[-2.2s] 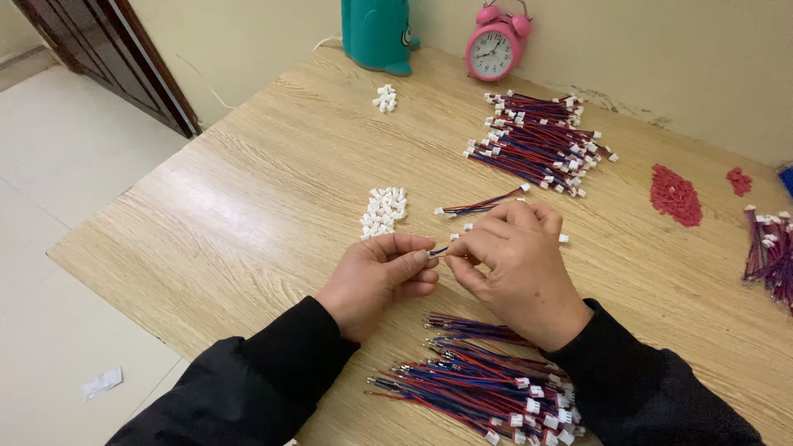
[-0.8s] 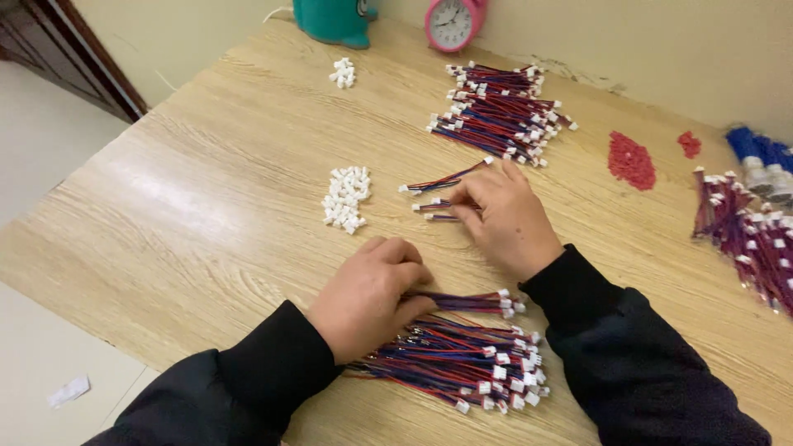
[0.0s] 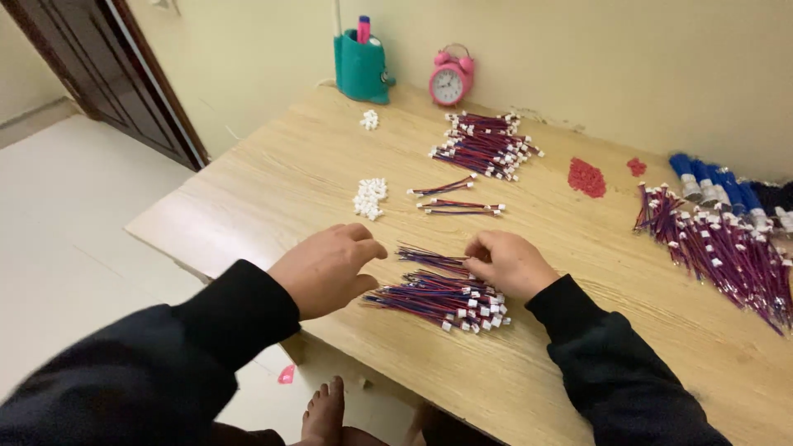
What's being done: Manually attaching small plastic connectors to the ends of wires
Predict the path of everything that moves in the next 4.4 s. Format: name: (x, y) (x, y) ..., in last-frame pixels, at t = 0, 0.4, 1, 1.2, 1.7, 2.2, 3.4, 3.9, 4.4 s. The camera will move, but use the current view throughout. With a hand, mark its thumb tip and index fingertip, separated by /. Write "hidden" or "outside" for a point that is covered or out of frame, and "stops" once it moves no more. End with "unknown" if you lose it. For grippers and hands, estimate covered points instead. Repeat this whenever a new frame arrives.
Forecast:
red and blue wire with white connectors: (444, 258) (439, 243) (449, 251) (445, 249) (428, 238) (416, 230) stops
left hand: (373, 284)/(379, 261) (416, 267)/(419, 234) (442, 254)/(448, 255) (430, 254)/(432, 253) (404, 240)/(407, 240) (408, 234)/(412, 233) (403, 232)/(406, 230) (368, 230)/(368, 223) (385, 223)/(385, 218)
right hand: (466, 266)/(469, 259) (470, 248)/(464, 238) (452, 257)/(446, 237) (457, 252)/(450, 232) (437, 238)/(436, 221) (417, 226)/(415, 227) (412, 231)/(410, 230) stops

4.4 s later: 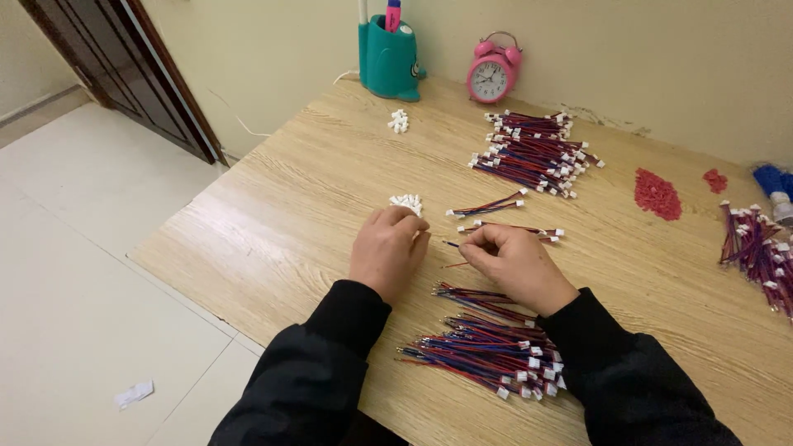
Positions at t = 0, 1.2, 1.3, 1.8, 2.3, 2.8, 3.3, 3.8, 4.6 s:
left hand: (425, 234)/(425, 228) (437, 249)/(439, 236) (438, 249)/(439, 237) (436, 250)/(440, 238) (437, 252)/(440, 240) (438, 251)/(441, 241) (437, 251)/(442, 242) (440, 254)/(443, 242) (444, 256)/(447, 243)

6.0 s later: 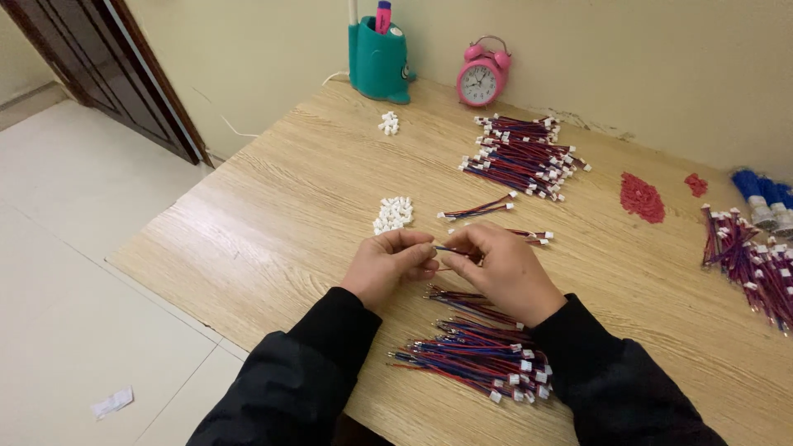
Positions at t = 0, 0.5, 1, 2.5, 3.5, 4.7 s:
right hand: (444, 259)/(445, 246) (446, 249)/(446, 250) (447, 251)/(444, 253) (446, 258)/(452, 262) stops

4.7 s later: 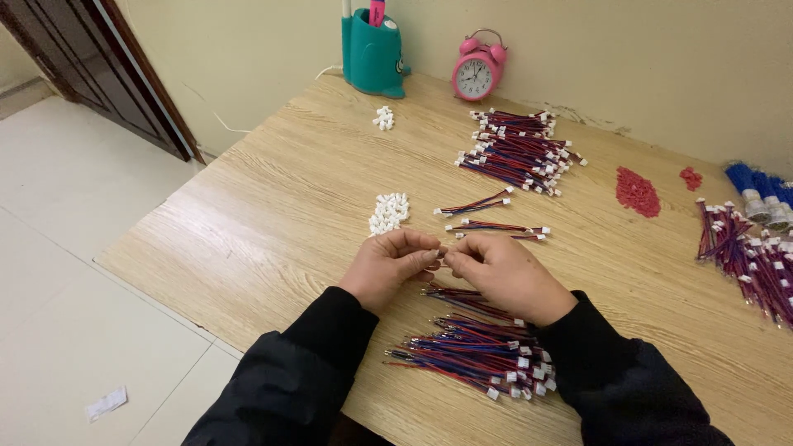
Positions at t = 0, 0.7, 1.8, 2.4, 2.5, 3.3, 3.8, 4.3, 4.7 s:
red and blue wire with white connectors: (445, 258) (443, 259) (439, 242) (444, 243) (445, 243) (445, 244) (453, 233) (474, 243) (474, 243)
small white plastic connector: hidden hidden (427, 241) (429, 243) (430, 244) (432, 244) (435, 238) (452, 235) (452, 235)
left hand: (434, 255)/(435, 243) (437, 260)/(436, 250) (421, 242)/(424, 234) (424, 246)/(426, 237) (424, 245)/(427, 237) (428, 247)/(430, 239) (431, 248)/(431, 232) (452, 307)/(451, 294) (430, 322)/(430, 314)
right hand: (448, 255)/(449, 264) (447, 256)/(452, 266) (433, 253)/(434, 251) (446, 247)/(449, 249) (446, 247)/(449, 248) (443, 247)/(447, 247) (452, 244)/(456, 240) (493, 296)/(495, 288) (496, 286)/(504, 283)

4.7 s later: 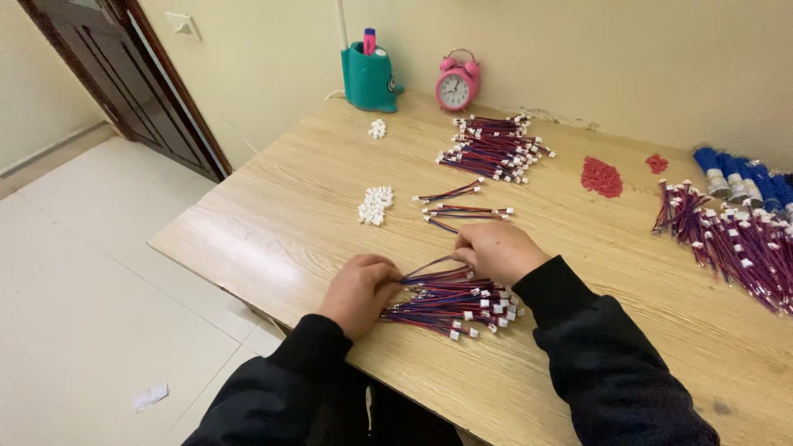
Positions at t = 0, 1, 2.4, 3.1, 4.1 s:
red and blue wire with one white connector: (431, 264) (421, 242) (402, 242) (413, 241) (412, 242)
left hand: (400, 286)/(401, 280) (383, 255)/(385, 255) (394, 243)/(394, 241) (369, 231)/(373, 222) (391, 226)/(387, 226)
right hand: (454, 254)/(463, 254) (457, 242)/(454, 232) (402, 241)/(397, 240) (412, 238)/(414, 241) (412, 238)/(414, 239)

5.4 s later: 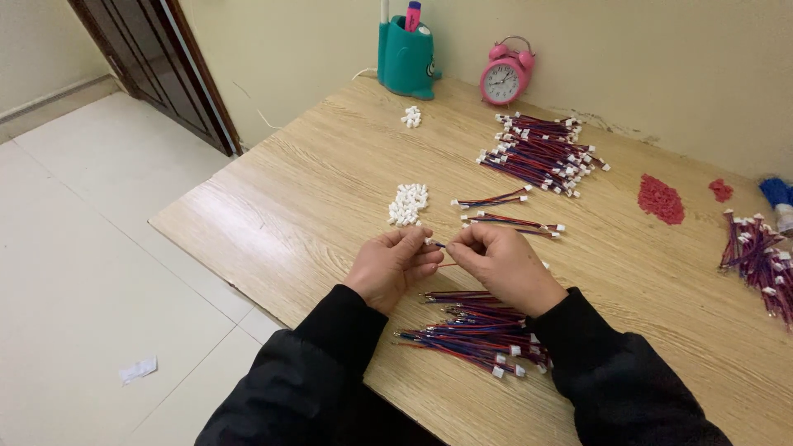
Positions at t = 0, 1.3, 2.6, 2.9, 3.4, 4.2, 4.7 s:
left hand: (423, 228)/(431, 233) (427, 230)/(431, 233) (432, 238)/(436, 240) (437, 243)/(439, 245) (436, 247)/(438, 245) (427, 234)/(434, 235) (429, 234)/(435, 235)

